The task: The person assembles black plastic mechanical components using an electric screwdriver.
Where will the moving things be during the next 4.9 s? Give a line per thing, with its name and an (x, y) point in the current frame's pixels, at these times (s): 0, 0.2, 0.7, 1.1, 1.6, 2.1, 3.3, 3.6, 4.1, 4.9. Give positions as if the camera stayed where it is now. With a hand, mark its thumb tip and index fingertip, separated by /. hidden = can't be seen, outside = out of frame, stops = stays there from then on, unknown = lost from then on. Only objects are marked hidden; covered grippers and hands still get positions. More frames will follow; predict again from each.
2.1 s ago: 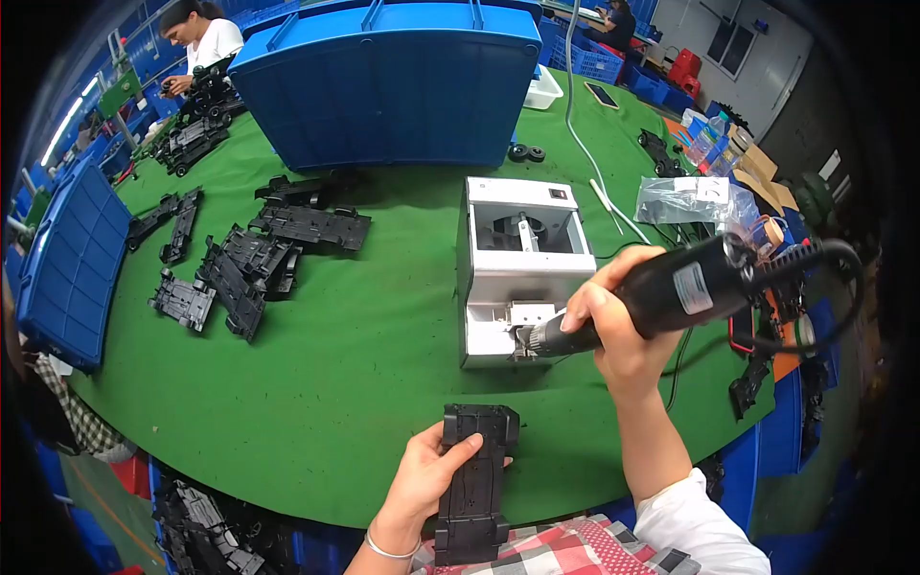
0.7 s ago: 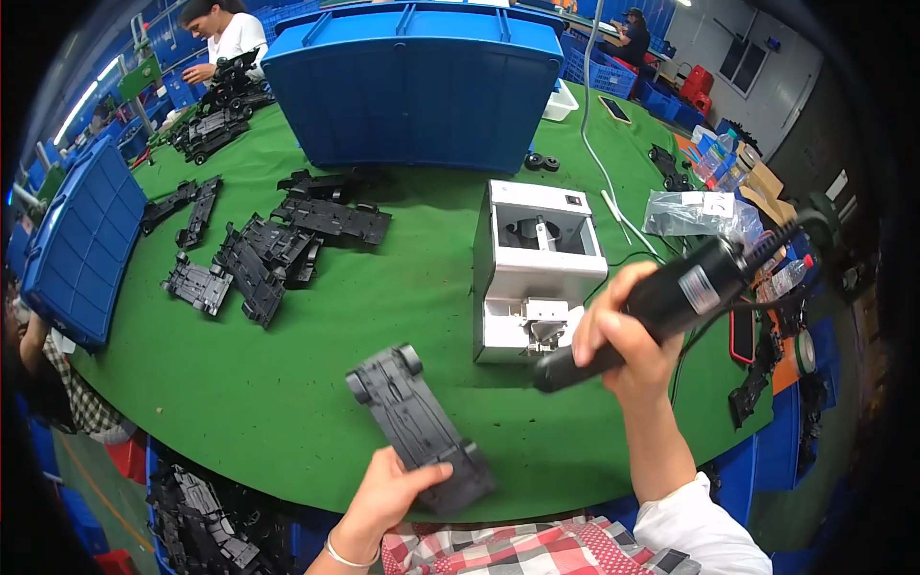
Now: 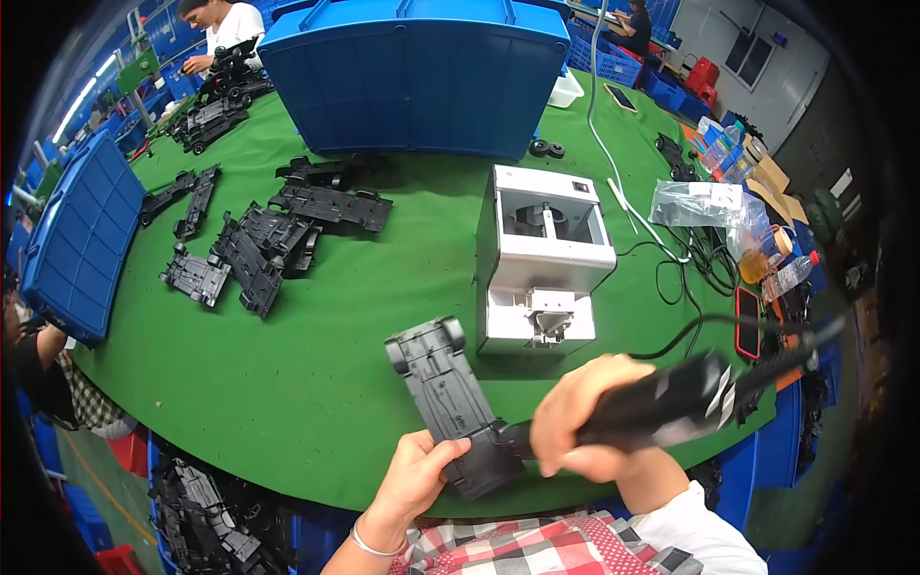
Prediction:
black electric screwdriver: (632, 414) (691, 329) (641, 377) (599, 431) (619, 391) (735, 390) (640, 381) stops
black plastic toy car chassis: (453, 407) (432, 399) (433, 382) (442, 381) (553, 419) hidden hidden hidden hidden hidden
blue crate of black chassis parts: (223, 517) (223, 517) (223, 517) (223, 517) (223, 517) (223, 517) (230, 519) (245, 543) stops
left hand: (460, 445)/(467, 441) (456, 435)/(466, 430) (463, 415)/(475, 413) (474, 416)/(483, 422) (560, 464)/(546, 471) (307, 480)/(308, 476) outside outside outside outside
right hand: (570, 441)/(584, 404) (658, 322)/(681, 293) (570, 398)/(595, 357) (518, 448)/(537, 424) (586, 433)/(604, 390) (698, 416)/(717, 384) (292, 503)/(276, 465) (280, 496)/(265, 467) (259, 548)/(243, 521) outside/(229, 541)

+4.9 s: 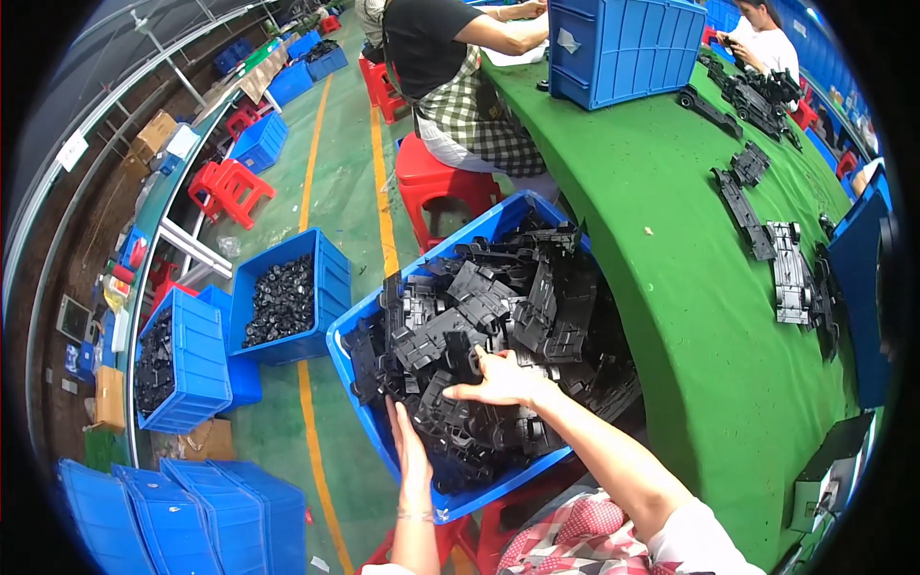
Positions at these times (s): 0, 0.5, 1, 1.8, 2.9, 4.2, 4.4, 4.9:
bunch of black plastic chassis: (431, 367) (463, 416) (491, 415) (802, 282) (802, 282) hidden hidden hidden
bunch of black plastic chassis: hidden hidden hidden hidden (551, 329) (804, 309) (791, 336) (791, 336)
left hand: (395, 406)/(393, 393) (437, 448)/(427, 422) (461, 459)/(428, 410) (763, 298)/(751, 265) (516, 399)/(505, 376) (826, 215)/(791, 185) (739, 330)/(718, 318) (532, 519)/(526, 516)
right hand: (451, 396)/(474, 346) (463, 450)/(476, 383) (485, 462)/(512, 363) (866, 334)/(868, 331) (581, 360)/(597, 336) (856, 338)/(843, 331) (825, 425)/(822, 415) (728, 388)/(747, 357)

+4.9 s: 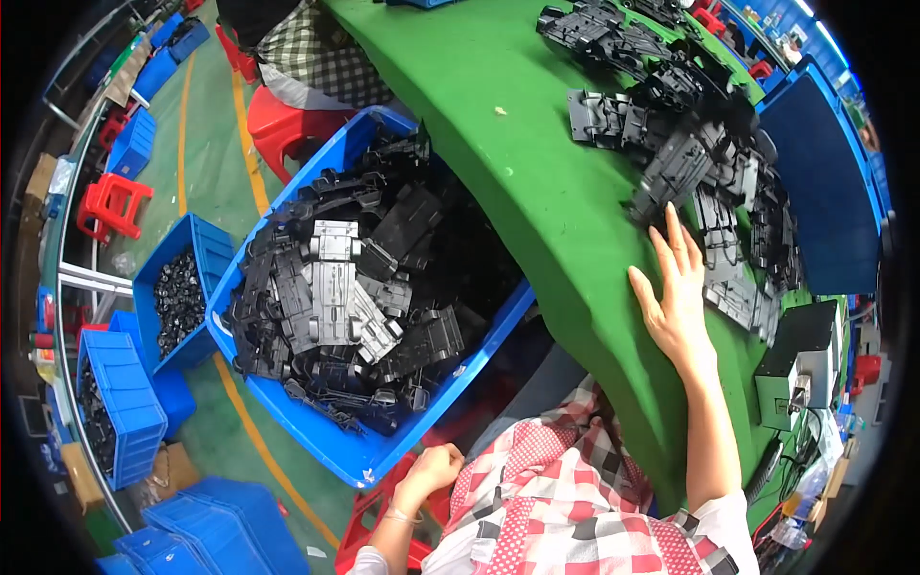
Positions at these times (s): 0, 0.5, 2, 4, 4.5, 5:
bunch of black plastic chassis: (352, 302) (352, 302) (349, 289) (752, 178) (712, 184) (712, 184)
left hand: (461, 459)/(456, 456) (304, 321)/(254, 308) (319, 324)/(316, 322) (681, 81)/(644, 51) (331, 247)/(334, 179) (327, 236)/(344, 194)
right hand: (636, 279)/(653, 239) (443, 321)/(471, 292) (406, 306)/(415, 296) (820, 221)/(815, 217) (408, 239)/(427, 192) (425, 226)/(454, 204)

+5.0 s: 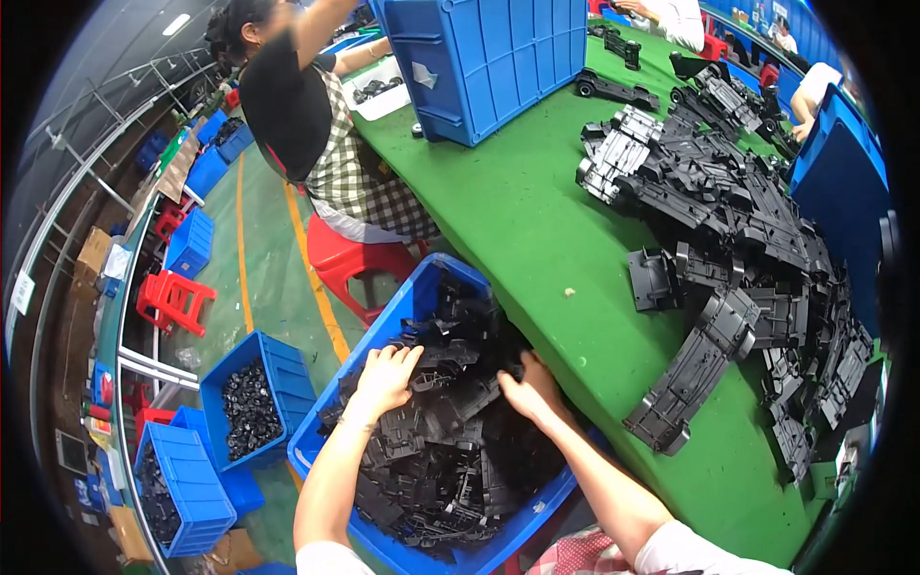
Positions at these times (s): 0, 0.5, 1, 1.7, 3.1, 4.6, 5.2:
black plastic toy car chassis: hidden hidden hidden hidden hidden (764, 521) (773, 492)
bunch of black plastic chassis: (448, 385) (388, 387) (438, 387) (435, 442) hidden hidden hidden
left hand: (407, 387)/(420, 348) (366, 428)/(349, 394) (417, 394)/(412, 390) (414, 477)/(400, 453) (688, 61)/(642, 33) (782, 502)/(782, 476) (778, 491)/(803, 463)
right hand: (503, 377)/(528, 349) (485, 393)/(518, 368) (498, 357)/(505, 361) (487, 441)/(493, 424) (795, 528)/(797, 530) unknown

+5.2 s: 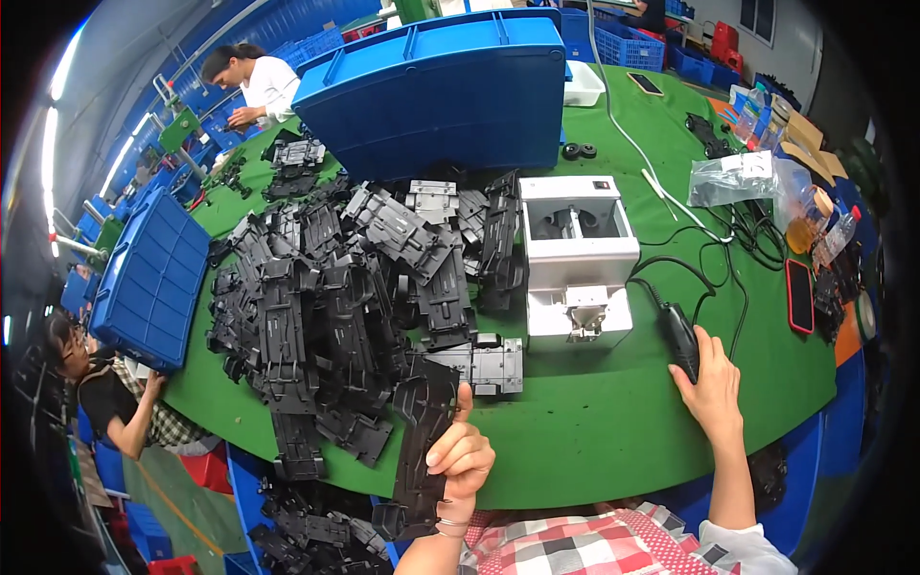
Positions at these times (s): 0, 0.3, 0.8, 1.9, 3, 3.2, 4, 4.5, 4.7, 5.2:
black electric screwdriver: (684, 349) (722, 357) (749, 333) (682, 339) (670, 293) (664, 345) (738, 330) (663, 274) (681, 353) (669, 402)
black plastic toy car chassis: (420, 446) (406, 452) (405, 449) (536, 449) (545, 455) (545, 456) (565, 482) (478, 409) (474, 393) (503, 386)
left hand: (442, 436)/(467, 386) (427, 434)/(446, 388) (431, 417)/(435, 388) (536, 412)/(534, 407) (549, 424)/(557, 414) (548, 425)/(556, 414) (575, 490)/(592, 475) (523, 443)/(521, 427) (521, 423)/(517, 413) (532, 427)/(537, 417)
right hand: (680, 365)/(701, 325) (744, 324)/(720, 319) (751, 320)/(740, 279) (623, 348)/(653, 307) (617, 300)/(637, 274) (601, 361)/(628, 322) (729, 319)/(740, 276) (618, 276)/(634, 254) (621, 368)/(648, 327) (593, 437)/(619, 391)

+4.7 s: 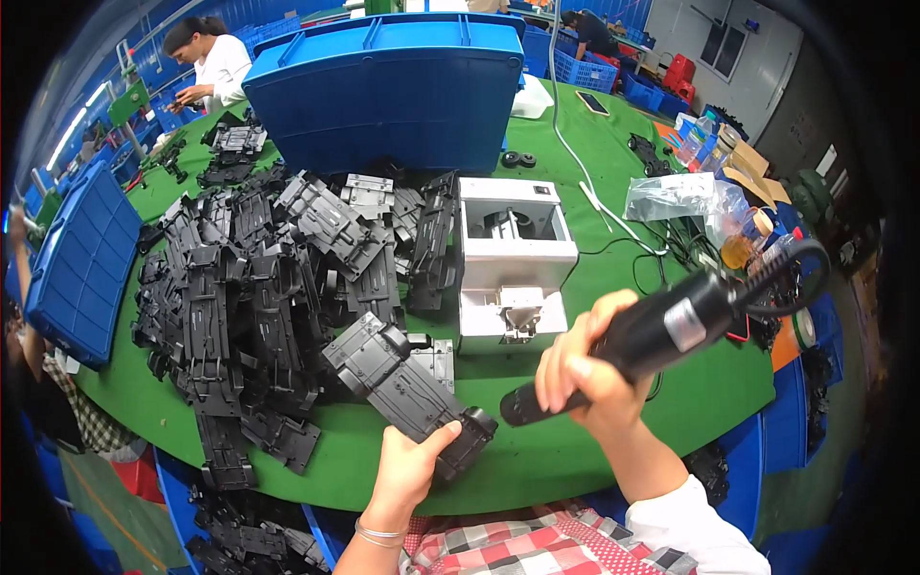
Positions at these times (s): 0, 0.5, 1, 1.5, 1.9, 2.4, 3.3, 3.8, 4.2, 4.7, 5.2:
black electric screwdriver: (630, 349) (618, 397) (611, 269) (601, 404) (688, 363) (772, 408) (706, 318) (617, 281) (625, 304) (607, 382) (610, 265)
black plastic toy car chassis: (408, 394) (438, 386) (409, 384) (420, 381) (531, 423) (729, 445) hidden hidden hidden hidden hidden
black plastic toy car chassis: (424, 362) (424, 362) (424, 362) (424, 362) (424, 362) (424, 362) (372, 393) (446, 464) (463, 447) (475, 456) (470, 460)
left hand: (458, 425)/(454, 415) (470, 429)/(475, 419) (456, 416)/(467, 412) (467, 413)/(474, 411) (547, 469)/(543, 469) (401, 405)/(434, 348) (294, 348)/(376, 309) (440, 413)/(448, 405) (462, 405)/(457, 389) (474, 414)/(470, 401) (475, 420)/(482, 415)
right hand: (570, 364)/(598, 323) (542, 435)/(568, 387) (560, 270)/(582, 243) (530, 422)/(565, 385) (646, 406)/(660, 356) (756, 440)/(774, 420) (702, 302)/(706, 271) (554, 281)/(585, 249) (576, 308)/(597, 274) (532, 394)/(570, 357) (561, 266)/(590, 241)

